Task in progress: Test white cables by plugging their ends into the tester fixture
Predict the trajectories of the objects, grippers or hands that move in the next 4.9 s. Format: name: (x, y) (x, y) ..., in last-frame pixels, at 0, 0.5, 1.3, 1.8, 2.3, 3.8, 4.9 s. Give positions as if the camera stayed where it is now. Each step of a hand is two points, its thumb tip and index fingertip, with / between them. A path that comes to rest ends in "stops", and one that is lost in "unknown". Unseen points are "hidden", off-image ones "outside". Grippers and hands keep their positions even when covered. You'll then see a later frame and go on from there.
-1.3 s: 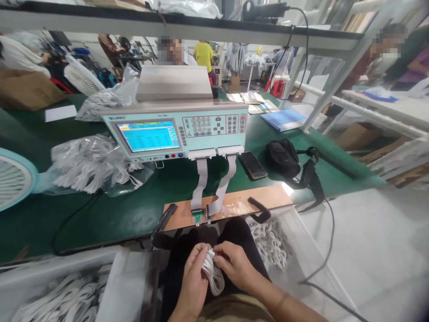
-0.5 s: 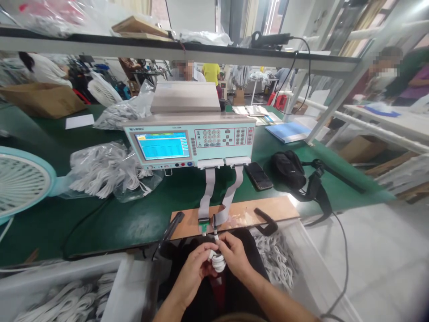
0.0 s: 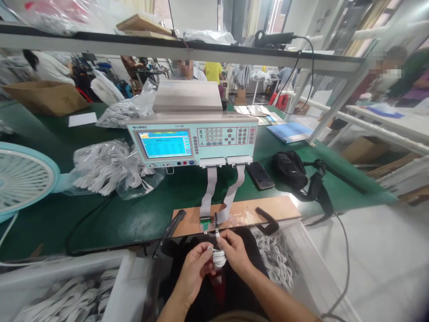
coiled white cable: hidden hidden hidden hidden outside (215, 284) (219, 257)
left hand: (214, 248)/(214, 249) (215, 242)/(215, 250) (208, 235)/(213, 239) (92, 286)/(107, 283) outside (212, 263)/(214, 255) (212, 243)/(213, 252)
right hand: (219, 238)/(220, 245) (218, 237)/(220, 244) (215, 235)/(216, 242) (215, 238)/(213, 235) (214, 237)/(212, 236) (220, 274)/(220, 280) (216, 236)/(218, 242)

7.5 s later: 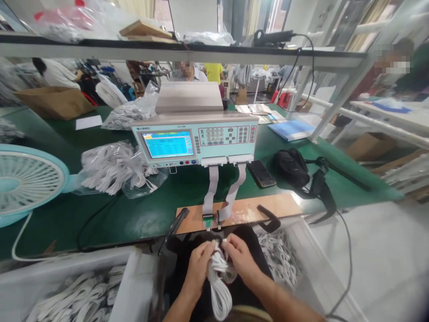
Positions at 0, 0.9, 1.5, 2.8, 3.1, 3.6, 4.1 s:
coiled white cable: (220, 293) (222, 279) (215, 293) (220, 251) stops
left hand: (215, 241)/(215, 251) (222, 274)/(224, 271) (219, 261)/(214, 276) (213, 246)/(214, 238) (214, 241)/(215, 240) (210, 235)/(212, 245) (210, 233)/(215, 242)
right hand: (225, 241)/(230, 250) (225, 285)/(230, 275) (218, 283)/(221, 288) (219, 232)/(218, 239) (218, 231)/(220, 240) (217, 228)/(215, 233) (217, 228)/(214, 233)

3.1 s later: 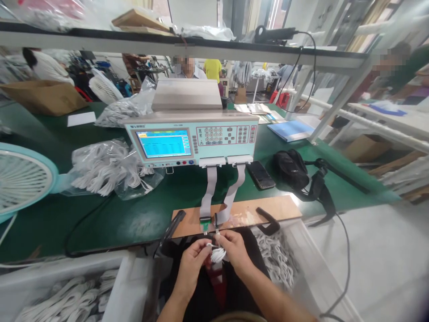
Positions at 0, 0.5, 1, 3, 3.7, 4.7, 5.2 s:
coiled white cable: hidden hidden hidden (202, 263) (243, 291) (226, 252) (217, 253)
left hand: (211, 245)/(212, 243) (207, 239)/(209, 249) (207, 236)/(212, 246) (212, 234)/(209, 246) (236, 270)/(238, 275) (222, 251)/(221, 242) (212, 243)/(214, 247)
right hand: (216, 235)/(217, 244) (214, 232)/(212, 237) (214, 232)/(211, 237) (216, 236)/(217, 243) (244, 271)/(239, 277) (229, 237)/(229, 243) (218, 236)/(219, 244)

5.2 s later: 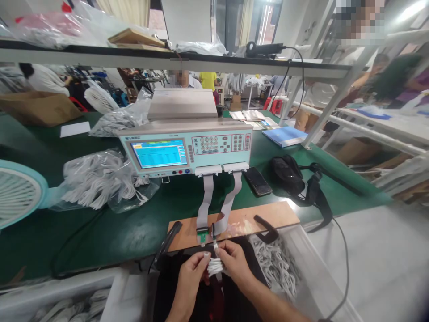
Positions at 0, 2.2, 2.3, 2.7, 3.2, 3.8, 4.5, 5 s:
coiled white cable: (214, 267) (216, 268) (216, 269) (213, 268) (215, 268) (233, 280) hidden hidden
coiled white cable: hidden hidden hidden hidden (137, 319) (208, 286) (213, 295) (214, 300)
left hand: (210, 255)/(212, 259) outside outside outside (169, 283)/(168, 281) (211, 265)/(210, 264) (218, 268)/(224, 272) (223, 273)/(227, 275)
right hand: (215, 248)/(217, 257) (211, 255)/(213, 247) (210, 256)/(213, 247) (210, 251)/(211, 248) (212, 245)/(212, 252) (232, 257)/(237, 266) (219, 318)/(213, 313) (217, 320)/(214, 317)

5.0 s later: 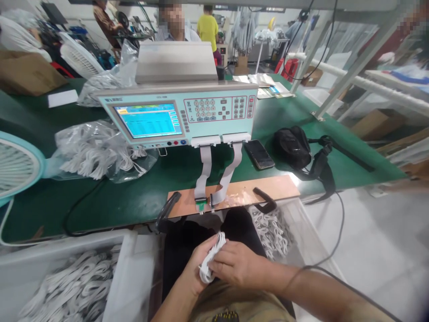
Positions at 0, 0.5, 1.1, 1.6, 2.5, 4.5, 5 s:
coiled white cable: (211, 258) (214, 254) (212, 232) (214, 232) (214, 231) (212, 231) (214, 238)
left hand: (221, 236)/(225, 239) (215, 240)/(211, 227) (207, 228)/(206, 224) (205, 231)/(207, 223) (203, 218)/(206, 227) unknown
right hand: (213, 273)/(211, 270) (219, 241)/(216, 243) (213, 217)/(215, 224) (213, 216)/(214, 223) (211, 214)/(212, 220) (210, 214)/(211, 220) (210, 219)/(215, 227)

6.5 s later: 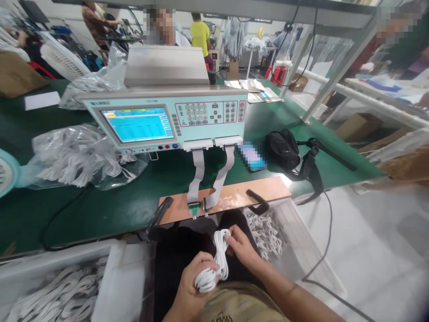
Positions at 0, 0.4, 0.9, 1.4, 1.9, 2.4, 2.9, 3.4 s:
coiled white cable: (221, 252) (210, 290) (207, 284) (210, 241) (207, 236) stops
coiled white cable: (206, 280) (195, 278) (196, 263) (190, 240) (184, 236) stops
left hand: (217, 275)/(219, 271) (208, 267)/(207, 264) (209, 252)/(206, 257) (205, 231)/(202, 233) (199, 227)/(197, 237) (198, 223)/(194, 233) (197, 223)/(192, 231) (197, 221)/(193, 229)
right hand: (227, 236)/(229, 238) (216, 277)/(215, 276) (210, 275)/(210, 279) (209, 222)/(210, 229) (205, 219)/(207, 225) stops

